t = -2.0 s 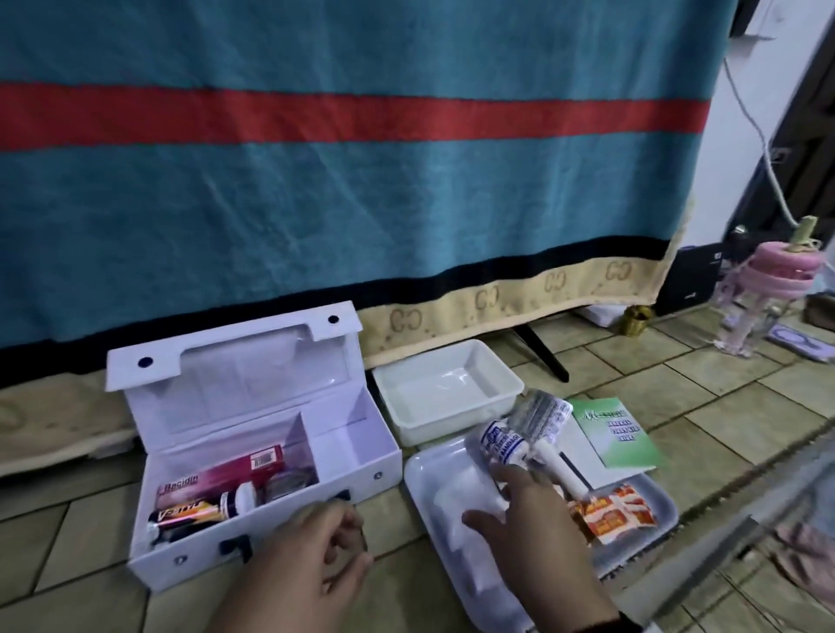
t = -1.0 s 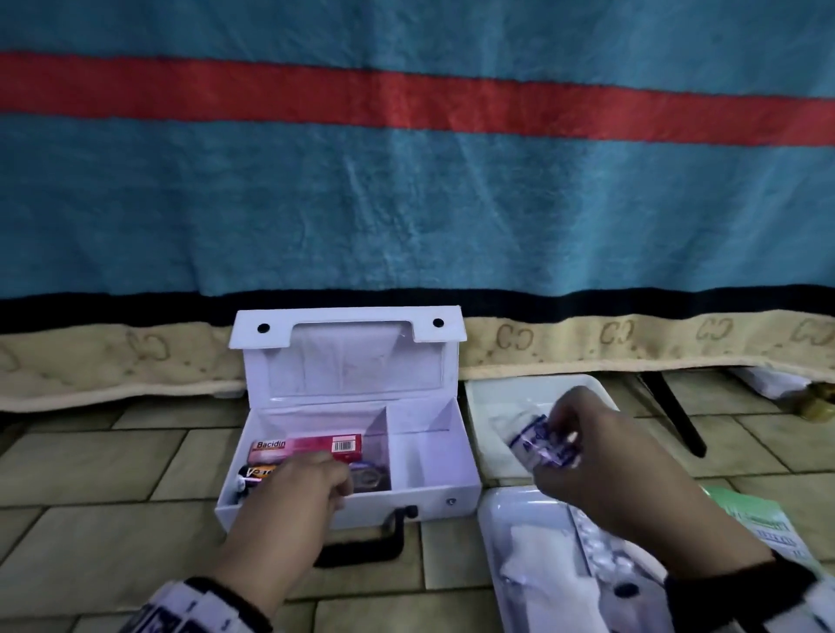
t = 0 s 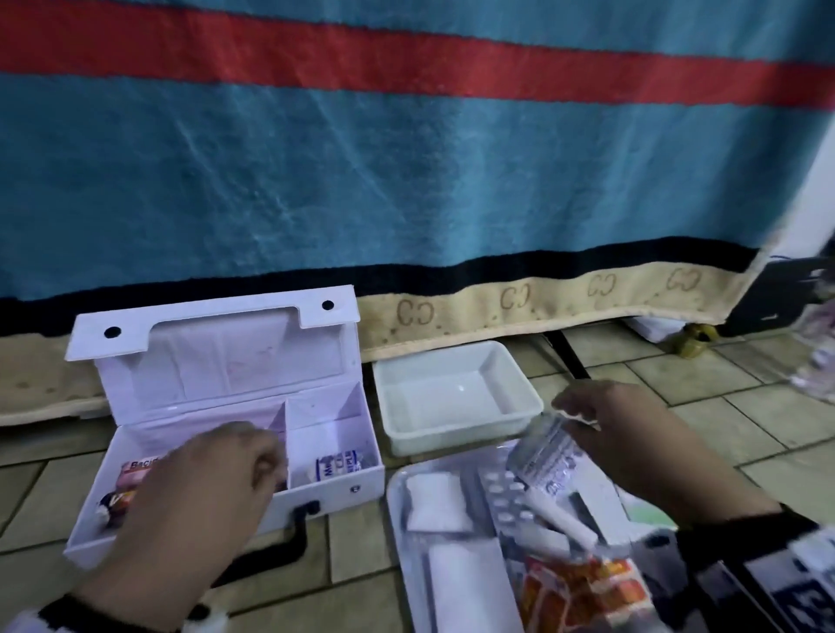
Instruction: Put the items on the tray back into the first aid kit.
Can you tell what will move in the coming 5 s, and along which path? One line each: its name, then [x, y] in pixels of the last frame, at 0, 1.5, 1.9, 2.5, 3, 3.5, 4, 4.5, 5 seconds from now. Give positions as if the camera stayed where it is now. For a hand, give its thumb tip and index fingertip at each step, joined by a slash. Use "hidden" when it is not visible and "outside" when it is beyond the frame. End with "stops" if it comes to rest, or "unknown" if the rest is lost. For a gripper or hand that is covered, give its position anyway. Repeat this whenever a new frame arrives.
blister pack of round tablets: [548, 452] [548, 432] [564, 404] [501, 351] [160, 421] [145, 431] hidden hidden hidden
blister pack of oval pills: [504, 500] [518, 488] [513, 488] [402, 396] [7, 467] [45, 436] [169, 421] [166, 438] [177, 434]
left hand: [284, 474]/[279, 492] [516, 541]/[494, 460] [504, 510]/[488, 444] [398, 390]/[387, 394] outside [20, 436]/[16, 437] [129, 474]/[114, 442] [127, 469]/[127, 440] [118, 479]/[117, 455]
right hand: [563, 423]/[540, 401] [581, 418]/[567, 405] [607, 396]/[593, 383] [544, 351]/[545, 372] [226, 375]/[213, 388] [147, 421]/[159, 398] [194, 400]/[202, 403] [201, 395]/[197, 414] [253, 365]/[262, 371]

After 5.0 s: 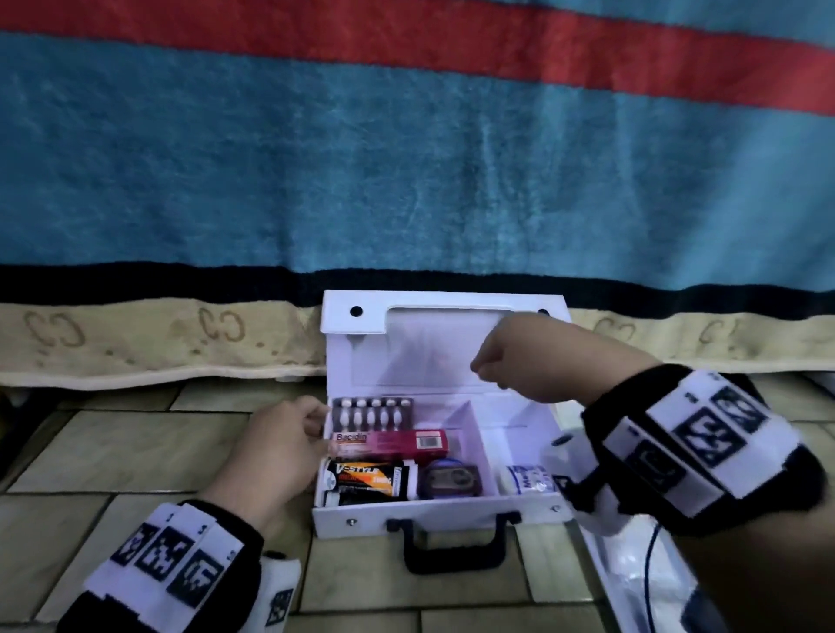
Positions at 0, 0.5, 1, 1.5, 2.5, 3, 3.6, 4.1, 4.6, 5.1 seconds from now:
large white gauze packet: outside outside outside outside [699, 562] [518, 427] [492, 441] [525, 434] stops
small white gauze packet: [635, 543] [635, 543] [635, 543] [617, 531] hidden hidden hidden [669, 539] [629, 427] [504, 447]
left hand: [336, 448]/[343, 426] [498, 500]/[492, 507] [490, 513]/[487, 515] [489, 515]/[497, 513] [492, 509]/[488, 504] [490, 506]/[489, 505] [489, 503]/[486, 502] [491, 509]/[493, 506] [485, 513]/[489, 513] [491, 513]/[491, 513]
right hand: [478, 364]/[474, 370] [801, 512]/[812, 520] [700, 566]/[668, 529] [634, 527]/[621, 513] [698, 568]/[706, 514] [513, 412]/[546, 411] [525, 453]/[502, 449] [680, 551]/[665, 505] [626, 433]/[654, 450] [523, 445]/[505, 444]

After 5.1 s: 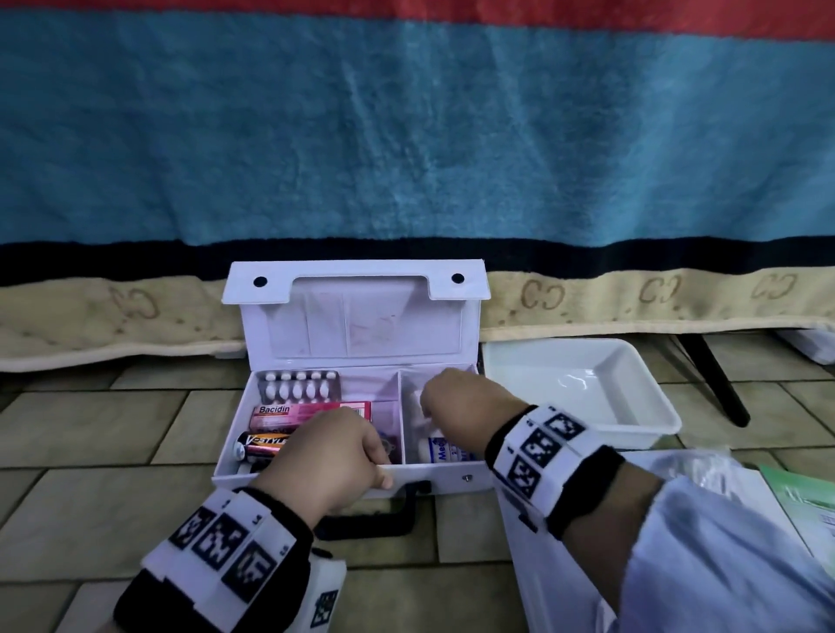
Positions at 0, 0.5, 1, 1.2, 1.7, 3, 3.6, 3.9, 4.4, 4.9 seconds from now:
longer white gauze roll: hidden [709, 560] [685, 551] [672, 519] [419, 429] [437, 425] stops
shorter white gauze roll: hidden [688, 579] [688, 579] [688, 579] hidden [646, 537] [524, 392] [414, 421] [422, 440] [433, 436]
clear bag of cotton swabs: [711, 472] [711, 472] [711, 472] [711, 472] [711, 472] [711, 472] [711, 472] [711, 472] [711, 472] [720, 487]
left hand: [399, 479]/[391, 480] [398, 485]/[393, 485] [395, 483]/[393, 482] [393, 486]/[392, 482] [396, 484]/[391, 482] [398, 484]/[390, 483] [398, 480]/[391, 481] [399, 479]/[386, 480] [398, 480]/[388, 480] [423, 469]/[406, 470]
right hand: [445, 413]/[432, 412] [688, 437]/[647, 410] [691, 564]/[669, 546] [664, 527]/[681, 525] [437, 413]/[425, 406] [636, 518]/[585, 503] [513, 403]/[505, 387] [421, 416]/[409, 409] [436, 431]/[420, 417] [627, 445]/[611, 410]

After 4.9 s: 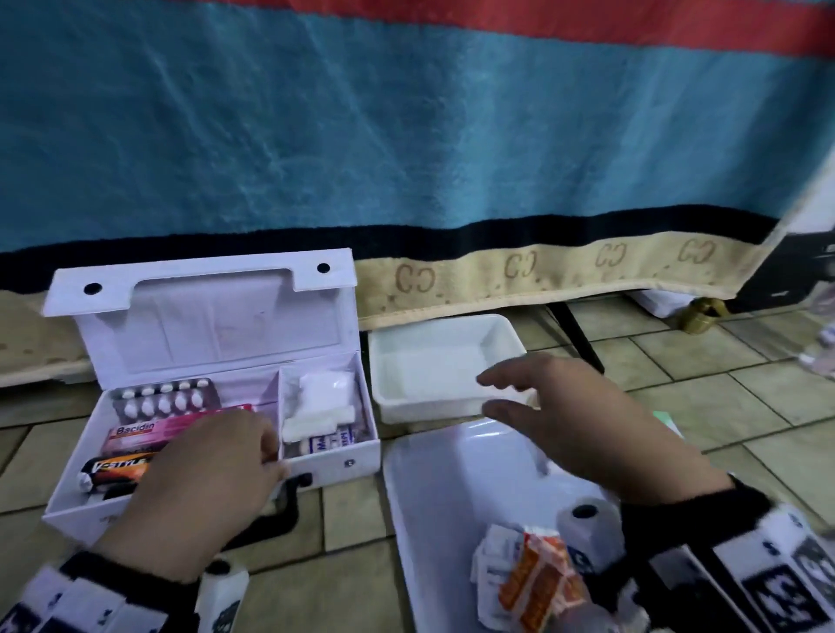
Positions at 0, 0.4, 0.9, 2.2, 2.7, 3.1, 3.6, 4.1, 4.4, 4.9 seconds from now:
clear bag of cotton swabs: [559, 432] [566, 436] [545, 450] [335, 378] [337, 399] [329, 397] [318, 394] stops
green first aid booklet: [665, 423] [665, 423] [665, 423] [665, 423] [665, 423] [665, 423] [662, 450] [659, 400] [604, 292] [206, 341]
white lined card: [607, 437] [607, 437] [607, 437] [607, 437] [607, 437] [620, 450] [636, 465] [622, 408] [477, 301] [85, 396]
left hand: [296, 462]/[275, 465] [541, 433]/[530, 409] [506, 454]/[540, 435] [296, 367]/[303, 362] [298, 387]/[327, 394] [413, 370]/[425, 375] [619, 458]/[631, 415] [634, 407]/[641, 401] [426, 303]/[430, 275] [77, 337]/[123, 336]
right hand: [472, 404]/[463, 375] [582, 499]/[548, 455] [568, 495]/[537, 465] [506, 478]/[494, 476] [505, 469]/[508, 483] [530, 455]/[496, 441] [655, 480]/[675, 468] [648, 410]/[657, 411] [595, 294]/[585, 296] [234, 333]/[225, 337]

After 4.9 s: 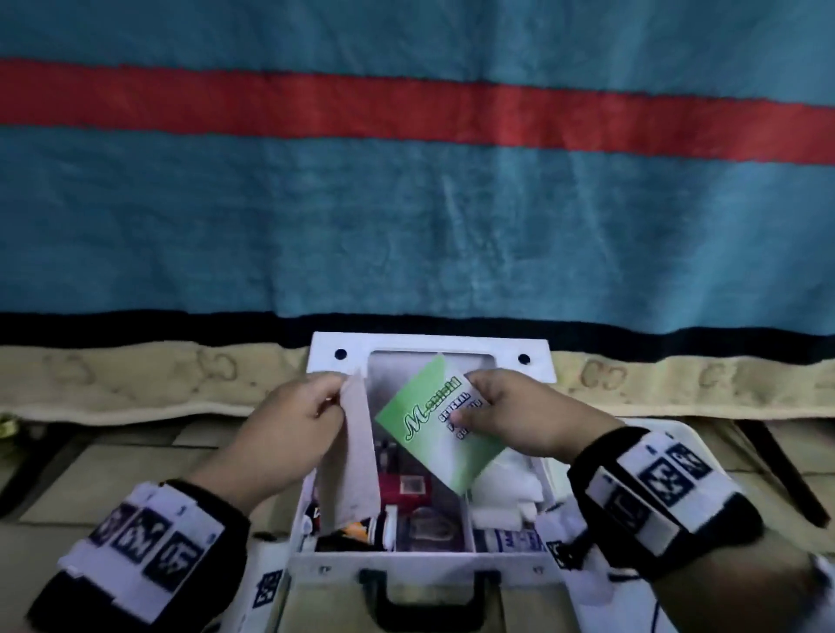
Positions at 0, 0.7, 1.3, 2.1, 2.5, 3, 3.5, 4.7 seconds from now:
green first aid booklet: [444, 423] [418, 303] [394, 368] [384, 403] [391, 402] stops
white lined card: [350, 457] [339, 445] [326, 451] [327, 450] [358, 407] [348, 399] [373, 339] [477, 394]
white first aid case: [428, 459] [426, 444] [428, 447] [419, 447] [425, 449] [414, 448] [417, 448] [425, 447]
left hand: [340, 399]/[363, 400] [308, 395]/[334, 397] [297, 404]/[325, 408] [315, 401]/[326, 415] [334, 362]/[339, 372] [327, 340]/[340, 356] [325, 362]/[349, 349] [331, 384]/[361, 352]
right hand: [451, 413]/[445, 416] [423, 309]/[420, 298] [424, 349]/[396, 339] [402, 367]/[376, 372] [427, 336]/[397, 331] [404, 412]/[366, 381] [436, 350]/[405, 348] [504, 364]/[492, 358]

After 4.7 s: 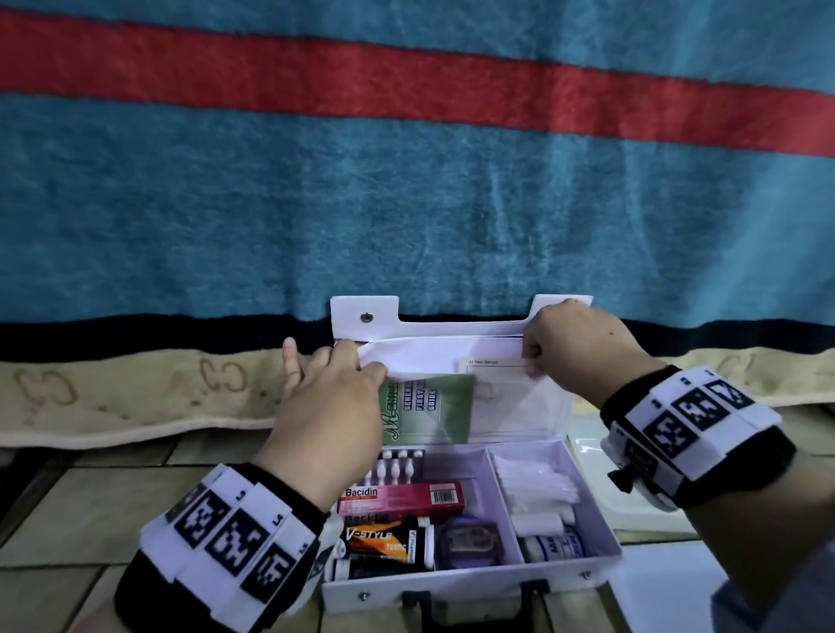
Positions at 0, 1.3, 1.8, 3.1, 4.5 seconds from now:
orange adhesive plasters: hidden hidden outside [539, 449] [462, 413]
left hand: [359, 391]/[386, 355] [492, 536]/[489, 486] [453, 593]/[490, 571] [473, 568]/[484, 583] [459, 552]/[469, 543]
right hand: [536, 363]/[522, 357] [779, 466]/[742, 435] outside [542, 429]/[542, 442] [460, 386]/[444, 389]

